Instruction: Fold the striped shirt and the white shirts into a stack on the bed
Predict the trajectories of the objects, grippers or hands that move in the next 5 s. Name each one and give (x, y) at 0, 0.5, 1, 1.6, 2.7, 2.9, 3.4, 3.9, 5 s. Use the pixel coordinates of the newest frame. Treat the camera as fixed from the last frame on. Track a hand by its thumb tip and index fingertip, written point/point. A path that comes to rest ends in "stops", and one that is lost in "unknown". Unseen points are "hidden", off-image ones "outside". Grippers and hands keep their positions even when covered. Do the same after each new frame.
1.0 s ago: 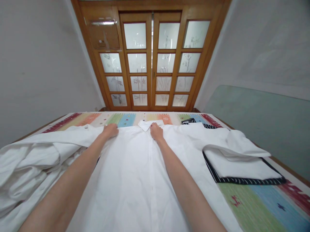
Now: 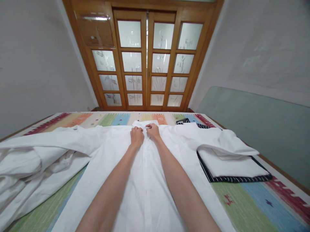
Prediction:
left hand: (141, 132)/(143, 132) (139, 133)/(142, 133) (142, 133)/(147, 132) (144, 129)/(146, 126) (146, 129)/(146, 126) (145, 129)/(146, 127) stops

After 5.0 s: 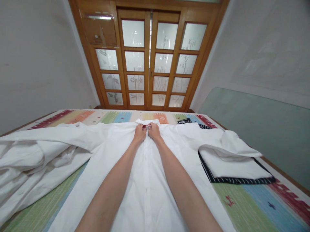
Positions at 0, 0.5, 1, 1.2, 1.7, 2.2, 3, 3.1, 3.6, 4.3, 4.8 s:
white button-up shirt: (147, 168) (147, 168) (147, 169) (147, 168) (148, 168) (148, 168) (148, 168) (148, 167) (148, 168) (146, 171) (146, 175)
left hand: (145, 128)/(146, 128) (146, 127)/(146, 126) (146, 127)/(145, 127) (146, 128)/(144, 127) (147, 128)/(144, 127) (142, 127)/(142, 123) (140, 129)/(140, 123) (141, 130)/(139, 124) (139, 131)/(135, 125) (136, 134)/(135, 129) (131, 142)/(127, 135)
right hand: (149, 128)/(146, 127) (148, 126)/(146, 125) (148, 125)/(146, 125) (148, 126)/(146, 125) (148, 125)/(149, 124) (152, 126)/(151, 122) (150, 126)/(154, 124) (150, 126)/(154, 124) (149, 128)/(155, 123) (152, 141)/(159, 134) (152, 142)/(158, 134)

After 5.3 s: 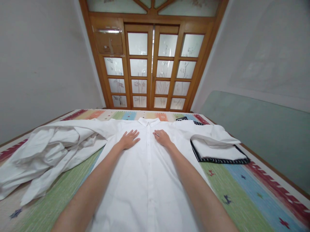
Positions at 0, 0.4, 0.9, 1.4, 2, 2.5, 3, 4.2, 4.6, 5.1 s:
left hand: (139, 139)/(140, 133) (144, 139)/(147, 134) (145, 136)/(147, 134) (144, 133)/(149, 132) (148, 132)/(149, 132) (148, 132)/(149, 132) (147, 132)/(147, 130) (148, 133)/(149, 134) stops
right hand: (155, 135)/(153, 134) (146, 132)/(148, 132) (148, 133)/(149, 134) (148, 133)/(149, 134) (152, 131)/(150, 132) (151, 131)/(149, 132) (151, 133)/(148, 129) (151, 132)/(148, 132) (151, 132)/(150, 131) (151, 133)/(150, 134)

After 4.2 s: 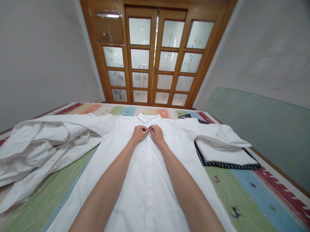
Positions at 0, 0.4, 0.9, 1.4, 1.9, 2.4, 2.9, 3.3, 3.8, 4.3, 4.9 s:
left hand: (148, 131)/(148, 133) (147, 131)/(148, 133) (147, 131)/(148, 132) (147, 131)/(148, 128) (146, 130)/(148, 126) (145, 130)/(147, 129) (144, 130)/(147, 130) (145, 132)/(146, 127) (143, 134)/(144, 129) (145, 133)/(145, 128) (145, 136)/(143, 130)
right hand: (151, 130)/(148, 130) (151, 130)/(149, 129) (151, 131)/(149, 132) (150, 130)/(149, 132) (150, 130)/(149, 132) (151, 130)/(150, 131) (150, 131)/(147, 131) (149, 130)/(147, 127) (148, 127)/(146, 124) (148, 126)/(146, 122) (153, 133)/(154, 127)

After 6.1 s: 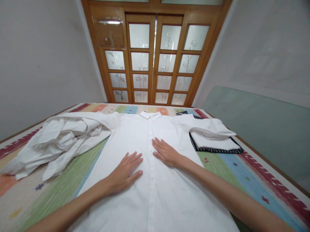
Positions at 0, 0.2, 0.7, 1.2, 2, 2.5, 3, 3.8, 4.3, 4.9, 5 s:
left hand: (141, 172)/(144, 161) (152, 178)/(149, 178) (150, 185)/(145, 194) (149, 189)/(146, 193) (120, 205)/(128, 175) (101, 202)/(112, 178) (135, 153)/(138, 145) (152, 148)/(155, 140) (155, 158)/(160, 152) (154, 158)/(157, 150) (154, 159)/(159, 148)
right hand: (154, 153)/(151, 143) (156, 152)/(152, 144) (170, 154)/(166, 144) (175, 151)/(175, 141) outside/(176, 201) (191, 228)/(176, 213) (149, 157)/(150, 144) (160, 168)/(158, 151) (170, 177)/(163, 161) (175, 157)/(176, 147) (169, 154)/(168, 144)

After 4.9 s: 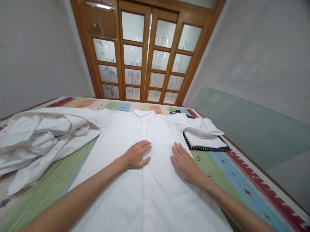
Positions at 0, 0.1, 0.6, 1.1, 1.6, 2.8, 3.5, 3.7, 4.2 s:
left hand: (149, 159)/(152, 150) (149, 160)/(154, 148) (149, 160)/(153, 147) (140, 145)/(142, 139) (142, 157)/(144, 142) (143, 136)/(144, 136) stops
right hand: (170, 157)/(170, 146) (164, 154)/(163, 144) (158, 138)/(159, 131) (161, 132)/(160, 130) (143, 135)/(144, 137) (147, 135)/(146, 138) stops

